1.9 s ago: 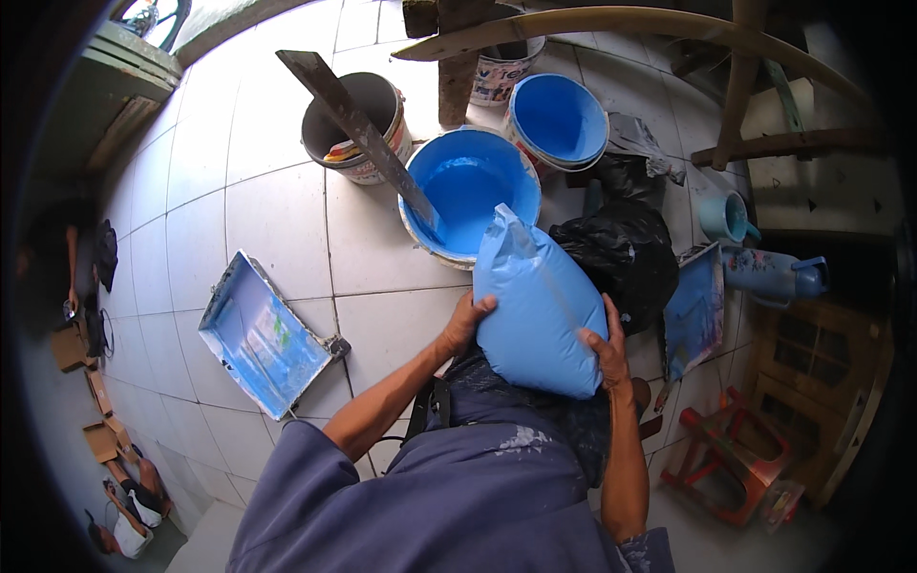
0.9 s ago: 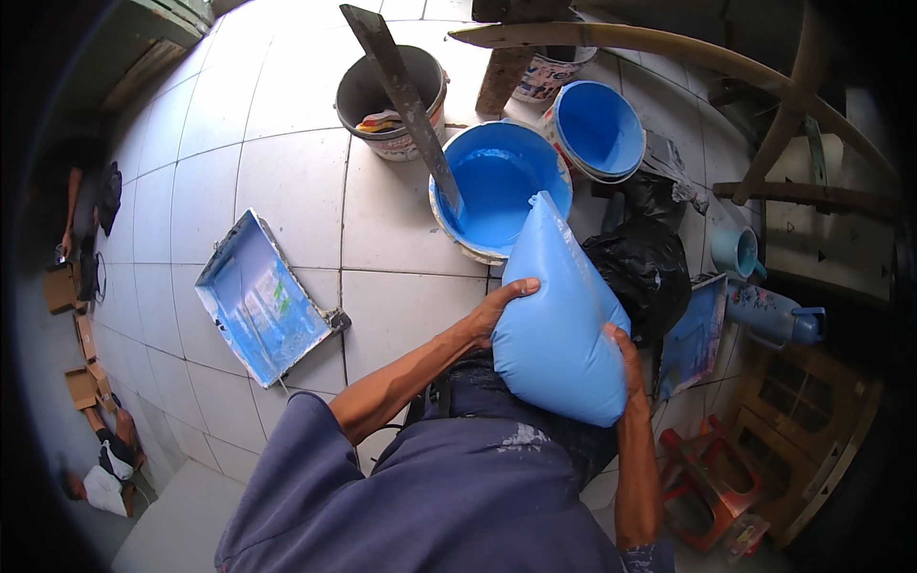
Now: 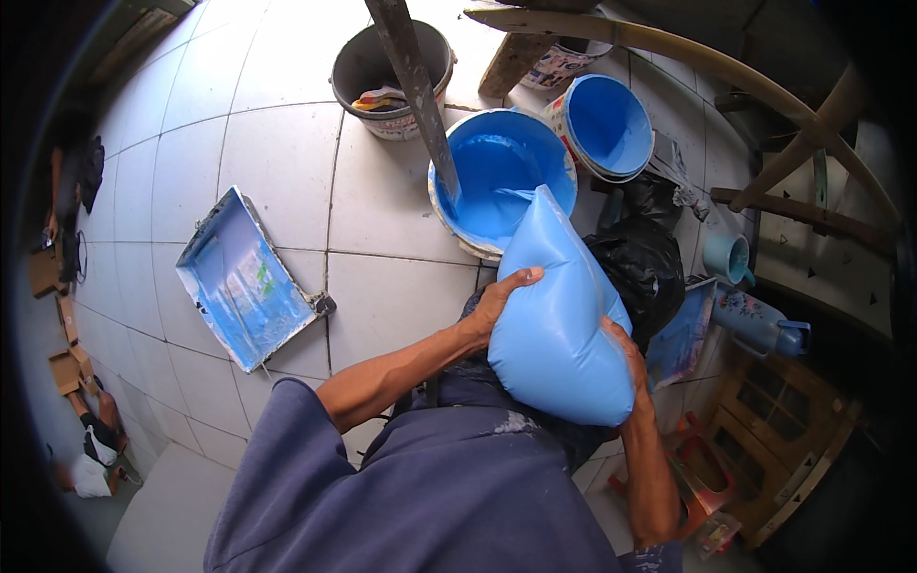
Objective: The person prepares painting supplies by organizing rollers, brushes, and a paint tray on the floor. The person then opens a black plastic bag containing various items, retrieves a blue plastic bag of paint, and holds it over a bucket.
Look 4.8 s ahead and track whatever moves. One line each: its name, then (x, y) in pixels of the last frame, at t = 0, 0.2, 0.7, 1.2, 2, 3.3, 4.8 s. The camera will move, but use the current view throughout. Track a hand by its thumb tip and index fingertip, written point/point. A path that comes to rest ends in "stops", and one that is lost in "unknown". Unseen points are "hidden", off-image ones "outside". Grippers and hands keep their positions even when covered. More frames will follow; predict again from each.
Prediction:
left hand: (535, 272)/(548, 279) (533, 267)/(546, 277) (486, 266)/(521, 281) (493, 281)/(502, 296) (521, 291)/(545, 299) (522, 299)/(543, 307) (540, 314)/(549, 318)
right hand: (609, 320)/(588, 326) (609, 319)/(589, 326) (601, 308)/(581, 314) (598, 318)/(583, 308) (597, 315)/(586, 311) (611, 292)/(590, 300) (594, 325)/(593, 308)

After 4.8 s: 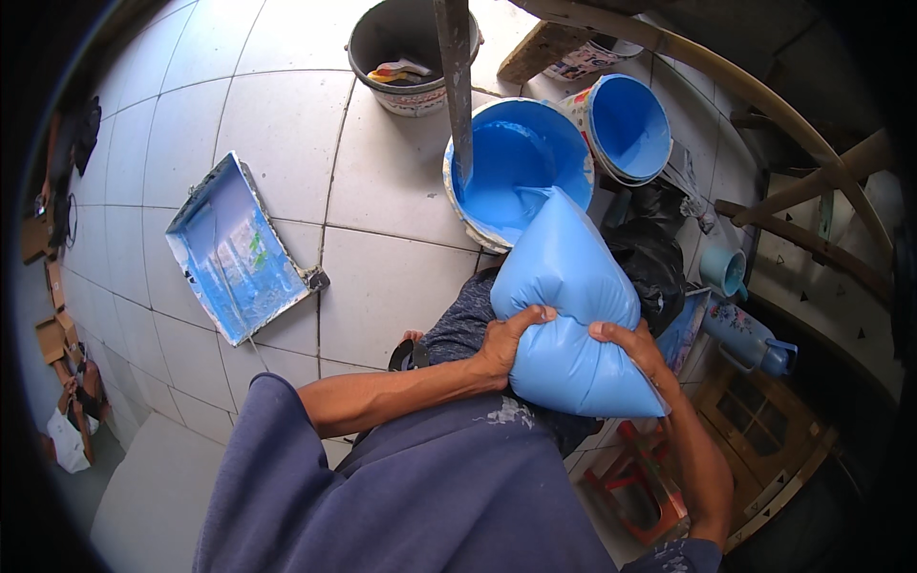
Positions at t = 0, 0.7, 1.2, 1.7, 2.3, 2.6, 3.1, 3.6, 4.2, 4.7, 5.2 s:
blue plastic bag of paint: (570, 308) (569, 307) (572, 299) (580, 281) (599, 273) (593, 283) (581, 295) (555, 318) (574, 323) (600, 350) (591, 319)
left hand: (543, 310)/(550, 314) (539, 310)/(550, 317) (542, 287)/(553, 291) (581, 262)/(586, 262) (604, 255)/(580, 269) (599, 268)/(581, 273) (563, 290)/(555, 290) (544, 327)/(522, 315) (551, 322)/(542, 333) (575, 346)/(567, 351) (561, 318)/(564, 325)
right hand: (597, 327)/(595, 309) (593, 327)/(593, 310) (594, 308)/(585, 299) (624, 284)/(611, 259) (633, 252)/(614, 230) (625, 260)/(603, 245) (613, 292)/(600, 285) (584, 334)/(580, 321) (603, 342)/(603, 330) (637, 370)/(631, 347) (624, 336)/(623, 315)

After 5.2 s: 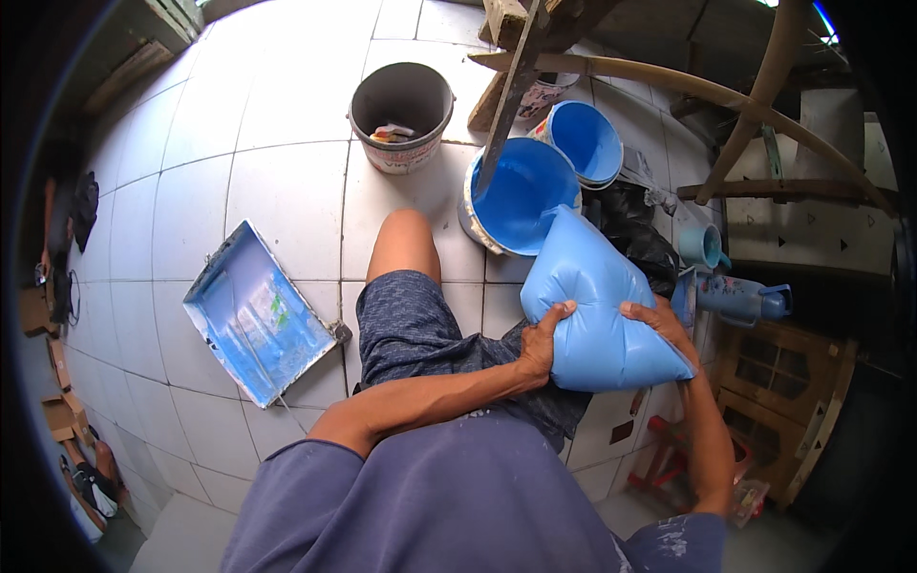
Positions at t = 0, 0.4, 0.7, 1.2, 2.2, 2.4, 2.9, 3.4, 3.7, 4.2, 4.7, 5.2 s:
blue plastic bag of paint: (595, 305) (592, 307) (589, 305) (584, 307) (583, 306) (584, 306) (576, 308) (581, 301) (588, 301) (583, 300) stops
left hand: (569, 308)/(573, 321) (578, 313)/(577, 325) (571, 302)/(560, 310) (571, 300)/(566, 310) (570, 301)/(565, 312) (569, 301)/(565, 313) (525, 256)/(549, 296) (562, 291)/(549, 305) (578, 305)/(559, 296) (577, 302)/(553, 295) stops
right hand: (626, 306)/(621, 296) (626, 327)/(638, 294) (616, 333)/(627, 290) (615, 331)/(615, 295) (615, 331)/(609, 303) (615, 331)/(608, 305) (605, 340)/(600, 309) (621, 310)/(632, 260) (583, 217)/(586, 222) (565, 219)/(570, 224) stops

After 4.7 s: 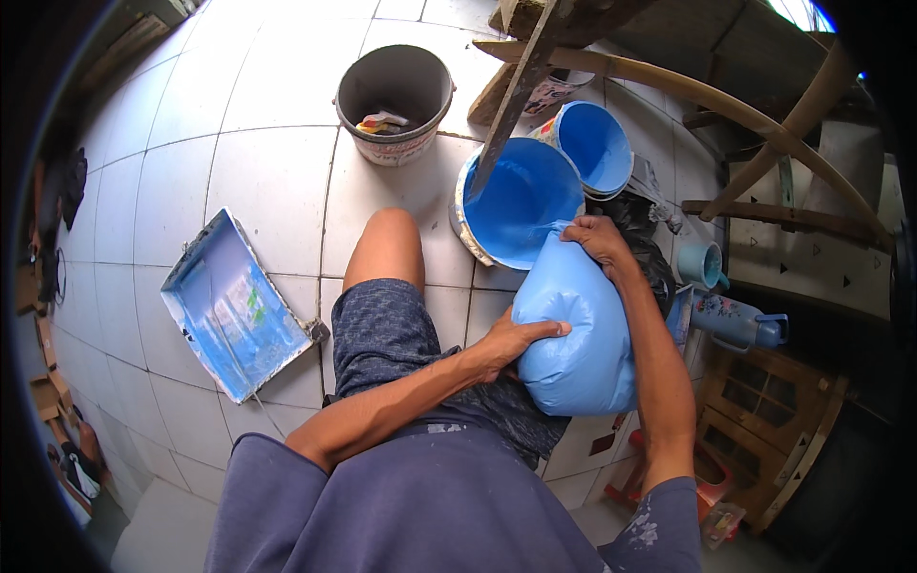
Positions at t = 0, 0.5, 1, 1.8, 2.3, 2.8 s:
blue plastic bag of paint: (573, 325) (571, 325) (569, 324) (598, 352) (604, 390) (638, 432)
left hand: (566, 330)/(540, 310) (565, 330)/(539, 313) (564, 330)/(537, 312) (575, 391)/(545, 315) (584, 335)/(586, 318) (657, 416)/(656, 413)
right hand: (561, 236)/(563, 237) (560, 231)/(562, 237) (571, 224)/(570, 230) (651, 292)/(646, 293) (660, 344)/(651, 347) (683, 429)/(683, 430)

